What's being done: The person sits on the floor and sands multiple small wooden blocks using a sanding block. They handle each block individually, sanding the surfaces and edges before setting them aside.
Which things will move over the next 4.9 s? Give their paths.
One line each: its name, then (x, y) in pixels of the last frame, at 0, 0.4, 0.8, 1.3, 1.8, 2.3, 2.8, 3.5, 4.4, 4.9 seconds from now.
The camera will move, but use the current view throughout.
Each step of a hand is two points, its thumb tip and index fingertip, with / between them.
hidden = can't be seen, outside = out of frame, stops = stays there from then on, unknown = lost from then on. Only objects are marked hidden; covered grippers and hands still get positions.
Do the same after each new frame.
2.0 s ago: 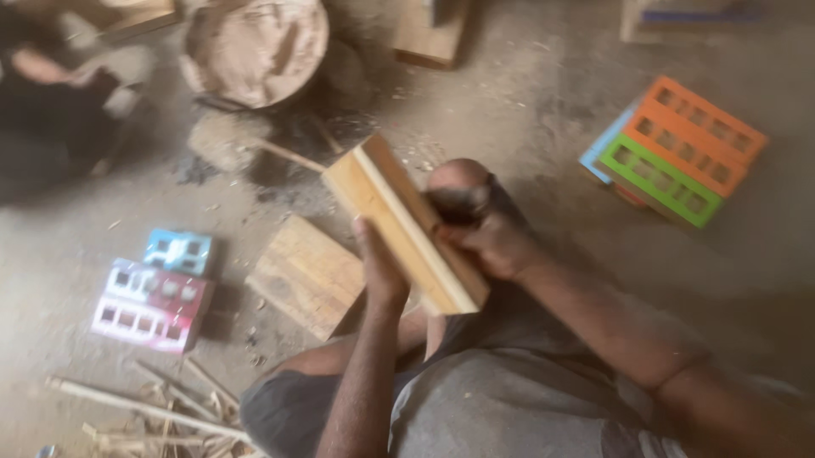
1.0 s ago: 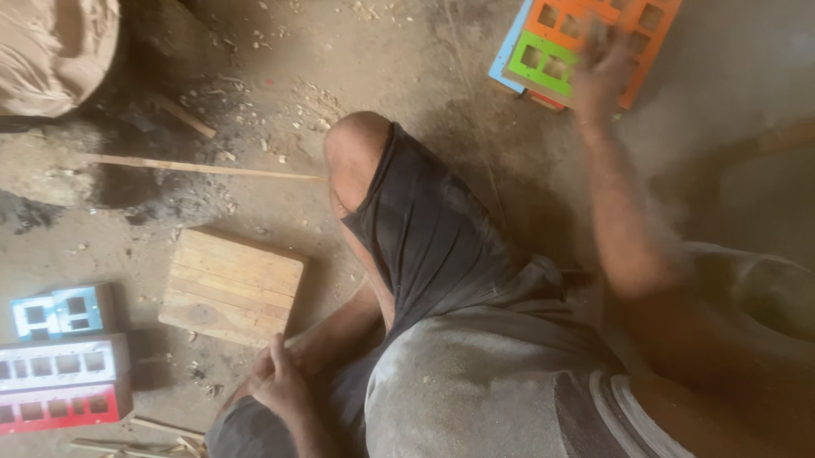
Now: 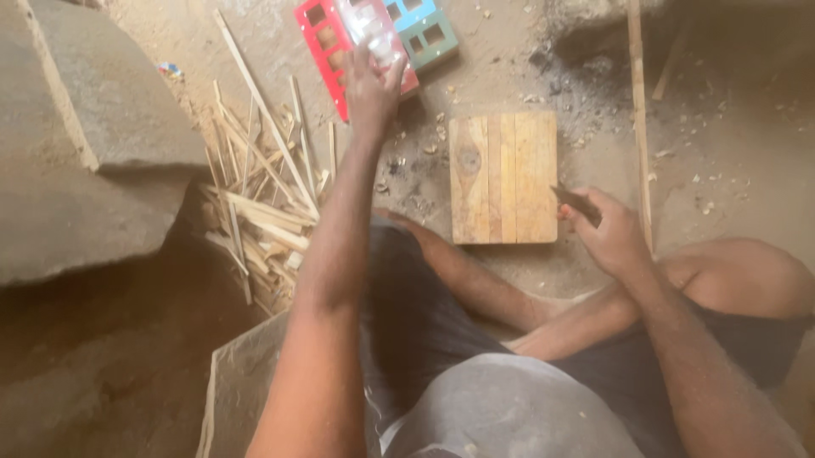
maroon-faced wooden switch box: (377, 38) (421, 47) (484, 187) (494, 178) (497, 178) (508, 169) (512, 174) (520, 134) (512, 172) (512, 142)
small dark metal scraper: (576, 204) (581, 203) (655, 179) (617, 154) (581, 130) (546, 107) (528, 126) (623, 154) (528, 223) (573, 188)
left hand: (410, 55)/(372, 31) (437, 52)/(403, 23) (491, 194)/(470, 163) (491, 177)/(482, 151) (486, 164)/(488, 146) (493, 166)/(497, 144) (497, 163)/(499, 140) (523, 162)/(506, 147) (473, 144)/(487, 136) (525, 112)/(517, 70)
right hand: (569, 210)/(569, 199) (574, 205)/(579, 198) (659, 183)/(666, 171) outside outside (558, 129)/(542, 105) (514, 177)/(508, 153) (617, 169)/(621, 133) (517, 253)/(505, 217) unknown

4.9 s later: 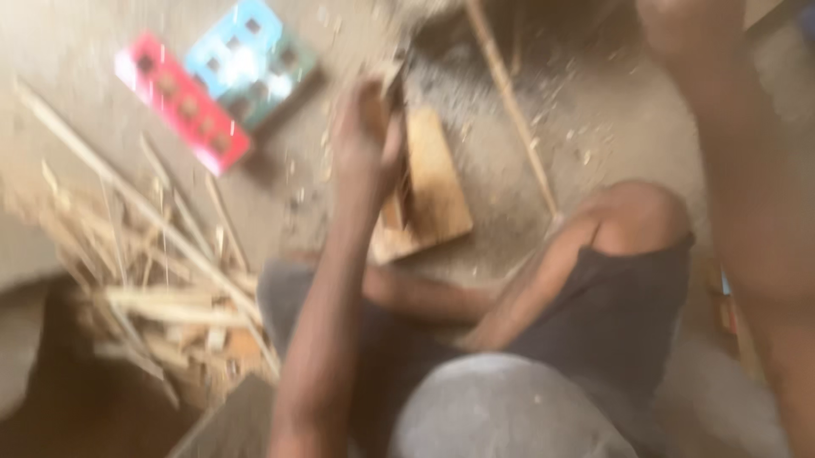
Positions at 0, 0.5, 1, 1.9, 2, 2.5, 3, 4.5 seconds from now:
maroon-faced wooden switch box: (392, 146) (405, 209) (415, 190) (447, 193) (439, 196) (424, 193) (457, 214) (396, 172)
small dark metal scraper: (462, 174) (494, 124) (529, 67) (493, 202) (490, 187) (509, 245) (516, 218) (397, 85)
left hand: (394, 115)/(372, 76) (409, 242)/(409, 210) (422, 222)/(417, 182) (450, 235)/(430, 162) (455, 236)/(433, 163) (454, 219)/(406, 158) (451, 244)/(441, 184) (371, 159)/(382, 156)

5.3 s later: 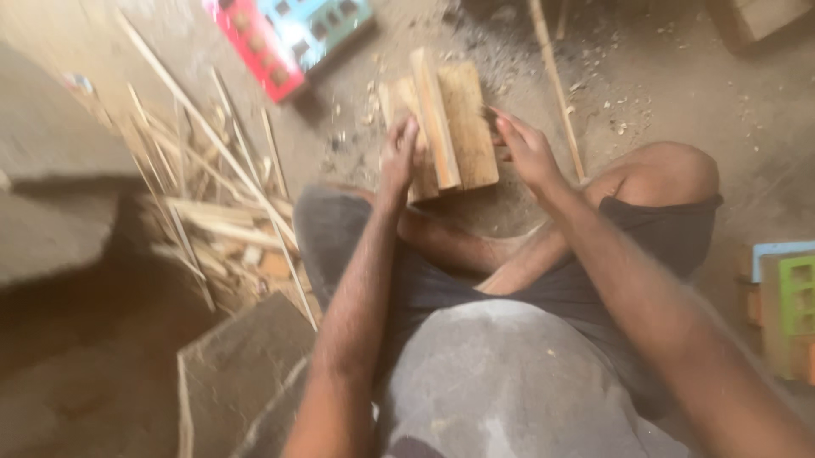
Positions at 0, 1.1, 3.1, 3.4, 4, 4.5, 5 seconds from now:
maroon-faced wooden switch box: (433, 120) (439, 122) (437, 140) (444, 134) (470, 123) (459, 116) (476, 154)
small dark metal scraper: (494, 125) (527, 121) hidden hidden (507, 119) (519, 165) (533, 154)
left hand: (417, 120)/(414, 110) (460, 112)/(419, 100) (434, 173)/(431, 119) (446, 169)/(436, 93) (472, 168)/(461, 89) (479, 157)/(454, 80) (469, 181)/(463, 116)
right hand: (496, 116)/(486, 104) (539, 100)/(517, 100) unknown

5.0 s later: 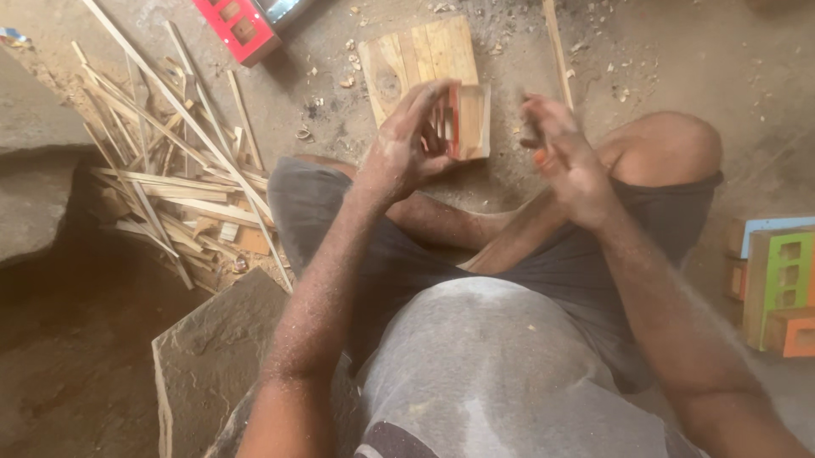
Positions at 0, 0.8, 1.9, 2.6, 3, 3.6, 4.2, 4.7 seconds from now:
maroon-faced wooden switch box: (466, 122) (447, 91) (392, 97) (399, 120) (408, 163) (460, 164) outside outside
small dark metal scraper: (530, 123) (542, 129) hidden (546, 90) (506, 120) (505, 161) outside outside
left hand: (459, 153)/(452, 78) (466, 131)/(433, 56) (348, 74)/(406, 58) (361, 84)/(402, 74) (366, 128)/(398, 107) (430, 125)/(445, 103) (478, 197)/(475, 203) (475, 191)/(474, 187)
right hand: (533, 156)/(524, 112) (559, 146)/(540, 120) unknown

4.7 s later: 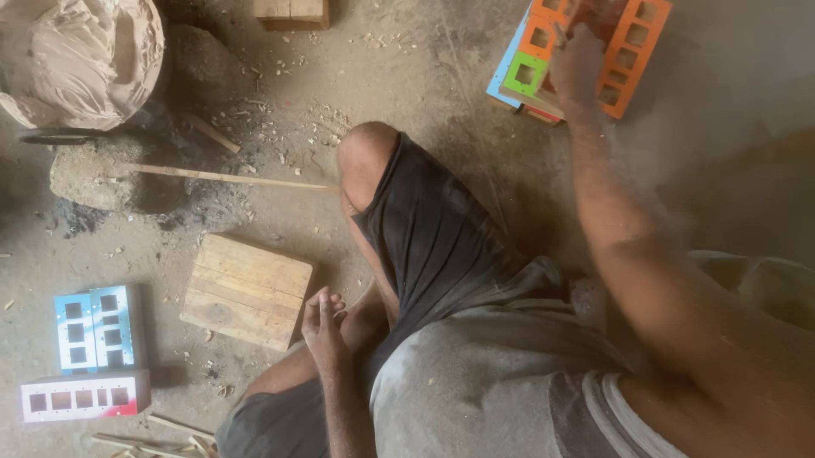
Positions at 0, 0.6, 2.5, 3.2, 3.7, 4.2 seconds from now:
maroon-faced wooden switch box: (583, 38) (525, 113) hidden hidden hidden hidden
bright red-faced wooden switch box: (81, 398) (81, 398) (243, 290) (246, 286) (237, 281) (232, 280)
small dark metal scraper: (410, 73) (322, 122) hidden hidden (155, 182) (153, 247)
left hand: (323, 294)/(328, 288) (330, 294)/(291, 282) (246, 301)/(235, 294) (239, 301)/(238, 289) (235, 293)/(230, 278) (230, 289)/(223, 274)
right hand: (554, 22)/(562, 27) (315, 135)/(311, 132) unknown

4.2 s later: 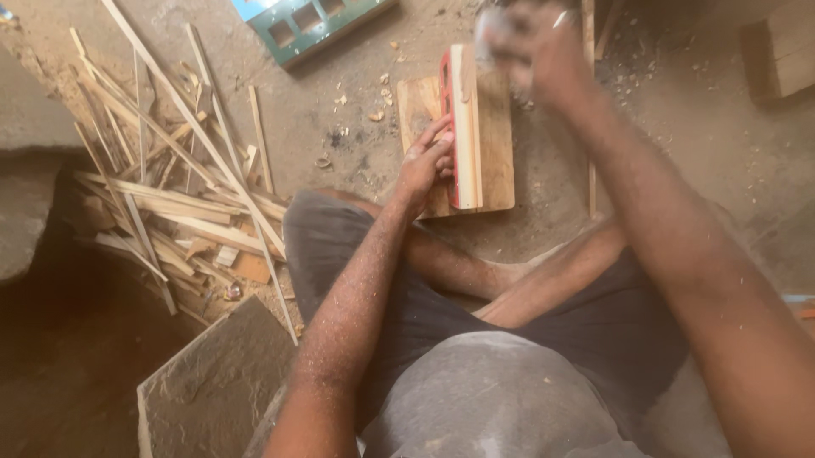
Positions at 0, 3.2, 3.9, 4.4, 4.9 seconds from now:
bright red-faced wooden switch box: (462, 127) (512, 154) (523, 174) (495, 174) (526, 195)
small dark metal scraper: (500, 34) outside (608, 99) (584, 198) (605, 136)
left hand: (454, 132)/(456, 108) (486, 193)/(485, 109) (494, 204)/(506, 126) (490, 205)/(481, 126) (493, 210)/(513, 146)
right hand: (487, 57)/(476, 36) (731, 25)/outside (574, 138)/(576, 105) (599, 221)/(576, 187) (567, 174)/(566, 143)

